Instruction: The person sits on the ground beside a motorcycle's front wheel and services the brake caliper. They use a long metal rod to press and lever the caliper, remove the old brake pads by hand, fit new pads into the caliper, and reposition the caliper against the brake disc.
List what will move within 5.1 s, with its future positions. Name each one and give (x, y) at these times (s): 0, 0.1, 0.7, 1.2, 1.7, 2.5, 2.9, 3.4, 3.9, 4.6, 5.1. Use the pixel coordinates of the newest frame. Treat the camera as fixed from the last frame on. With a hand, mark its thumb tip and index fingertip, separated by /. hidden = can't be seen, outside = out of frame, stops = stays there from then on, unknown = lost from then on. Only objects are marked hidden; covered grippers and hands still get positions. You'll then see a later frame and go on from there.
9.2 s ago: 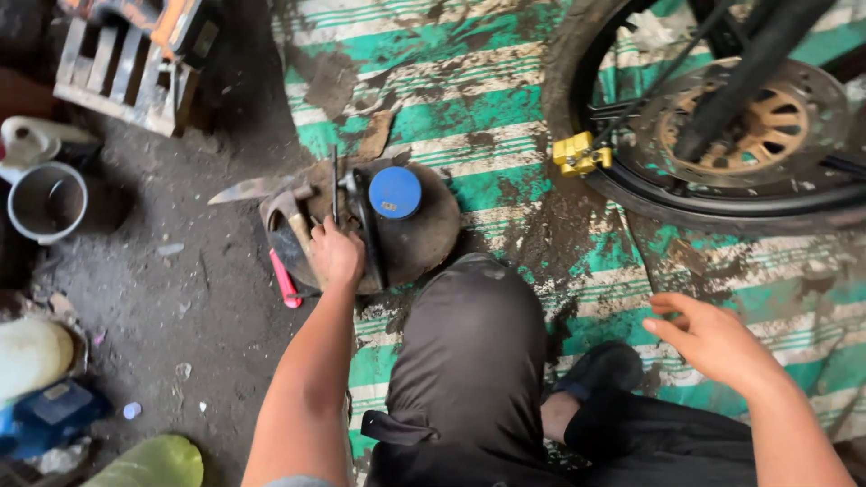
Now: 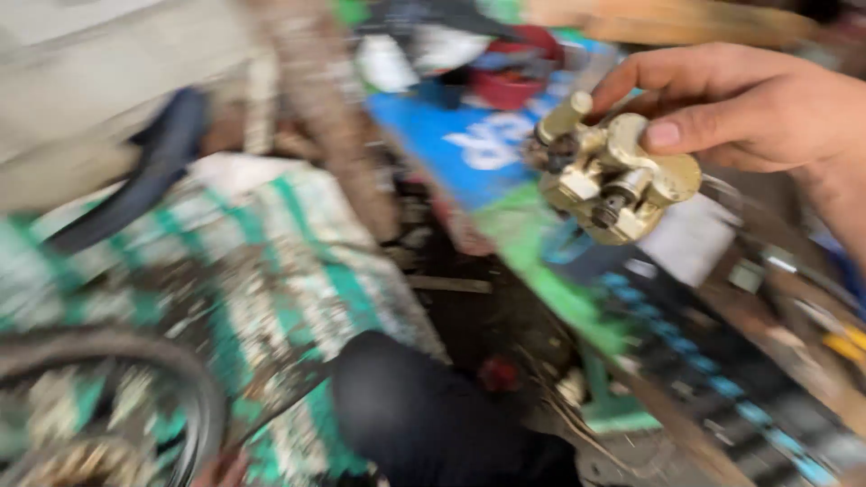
pale gold brake caliper: (616, 173) (435, 198) outside outside outside outside outside outside outside outside outside
right hand: (651, 144)/(593, 122) (456, 162)/(410, 157) outside outside outside outside outside outside outside outside outside

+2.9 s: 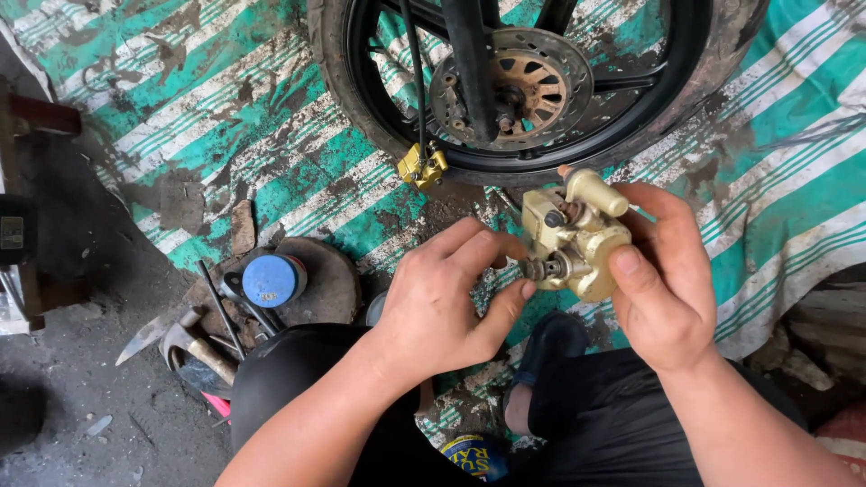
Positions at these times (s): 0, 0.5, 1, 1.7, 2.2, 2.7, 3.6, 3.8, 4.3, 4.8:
pale gold brake caliper: (572, 243) (564, 247) (562, 248) (556, 254) (575, 265) (606, 291) (562, 302) (567, 287) (542, 231) (545, 225)
left hand: (522, 290)/(518, 258) (518, 270)/(506, 239) (528, 285)/(522, 267) outside unknown
right hand: (623, 257)/(616, 190) (602, 263)/(604, 199) (595, 270)/(598, 204) (612, 261)/(593, 198) (641, 246)/(593, 194) (629, 235)/(576, 212) (586, 241)/(551, 252) (627, 206)/(541, 247) (665, 222)/(564, 214) (578, 292)/(581, 218)

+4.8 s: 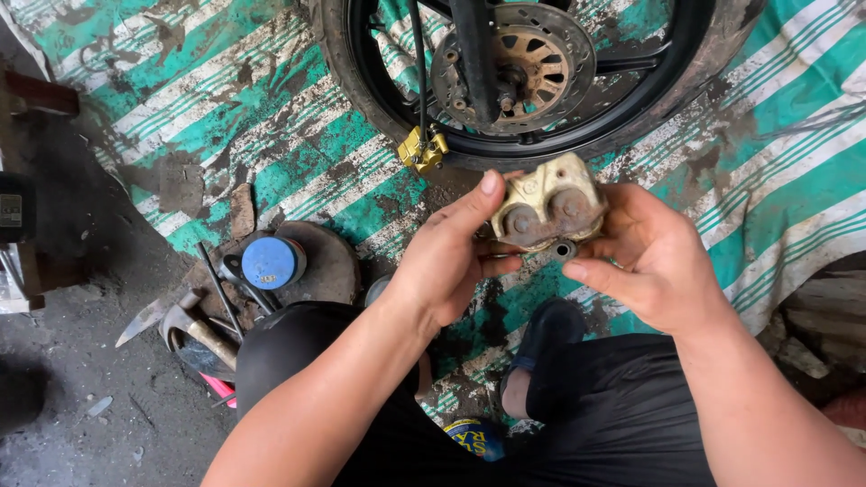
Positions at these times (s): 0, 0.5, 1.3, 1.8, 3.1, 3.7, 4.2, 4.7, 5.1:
pale gold brake caliper: (548, 207) (563, 218) (579, 220) (587, 219) (581, 216) (603, 204) (594, 179) (590, 168) (593, 196)
small silver hex key: hidden hidden hidden hidden hidden hidden hidden (267, 335) (255, 317)
left hand: (491, 181)/(526, 195) (503, 199)/(536, 173) (524, 228)/(547, 176) (539, 233)/(551, 183) (519, 214)/(543, 177) (547, 213)/(532, 155) (180, 253)/(178, 230) (271, 348)/(267, 341) (268, 340)/(270, 339)
right hand: (579, 275)/(583, 202) (625, 249)/(588, 193) (653, 249)/(605, 189) (662, 242)/(604, 188) (648, 245)/(605, 190) (665, 219)/(622, 181) unknown

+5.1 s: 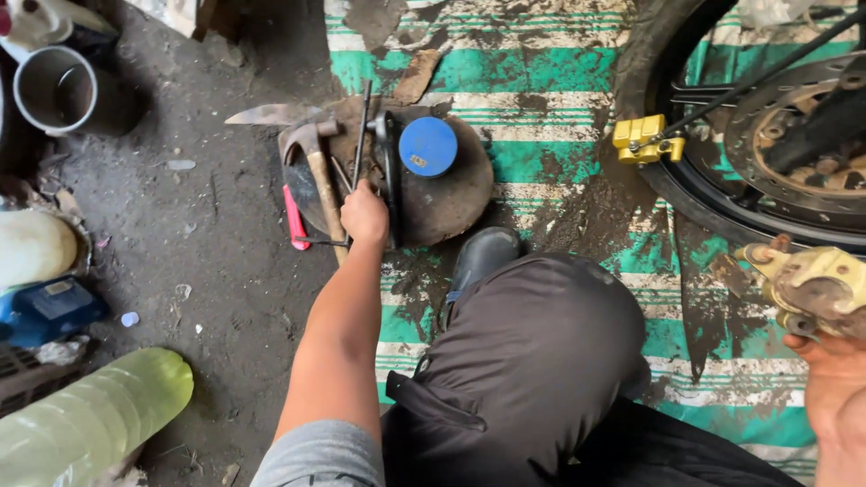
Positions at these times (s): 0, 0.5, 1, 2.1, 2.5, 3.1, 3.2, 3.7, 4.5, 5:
pale gold brake caliper: (816, 288) outside outside outside outside outside outside outside outside outside
small silver hex key: (398, 172) (435, 131) outside outside outside outside outside outside outside outside
left hand: (373, 196)/(374, 196) (433, 150)/(432, 123) outside outside outside outside outside outside outside outside
right hand: outside/(834, 309) outside outside outside outside outside outside outside outside outside

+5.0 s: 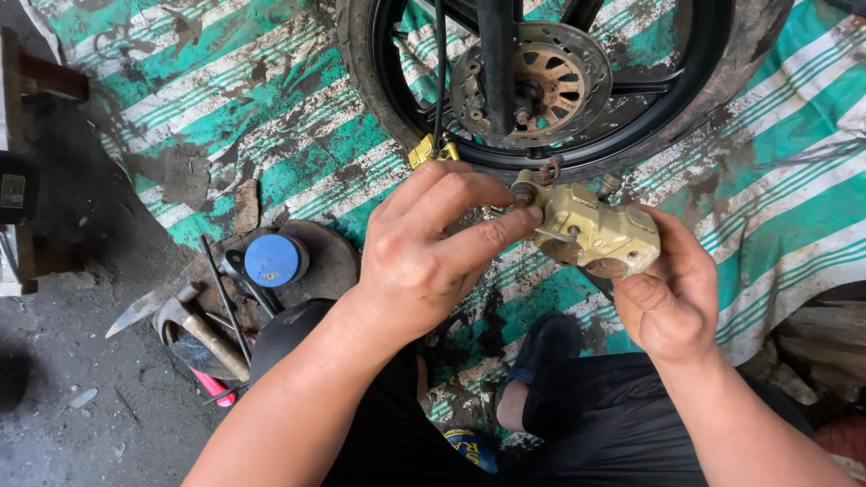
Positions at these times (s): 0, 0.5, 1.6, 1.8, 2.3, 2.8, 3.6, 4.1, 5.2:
pale gold brake caliper: (593, 229) (580, 226) (552, 244) (554, 244) (546, 241) (539, 236) (538, 232) (543, 238) (539, 223)
small silver hex key: (548, 234) (546, 228) (565, 247) (565, 248) (559, 244) (545, 245) (525, 278) (528, 288) hidden
left hand: (517, 227)/(534, 209) (526, 230)/(537, 209) (537, 250)/(554, 235) (537, 252)/(555, 236) (535, 252)/(545, 234) (531, 263)/(533, 243) (530, 248)/(518, 237) (521, 255)/(531, 242) (526, 250)/(536, 228)
right hand: (629, 289)/(634, 210) (627, 269)/(616, 207) (588, 277)/(573, 224) (590, 273)/(572, 225) (577, 269)/(566, 225) (564, 265)/(558, 228) (533, 269)/(551, 233) (530, 268)/(548, 233) (535, 249)/(564, 226)

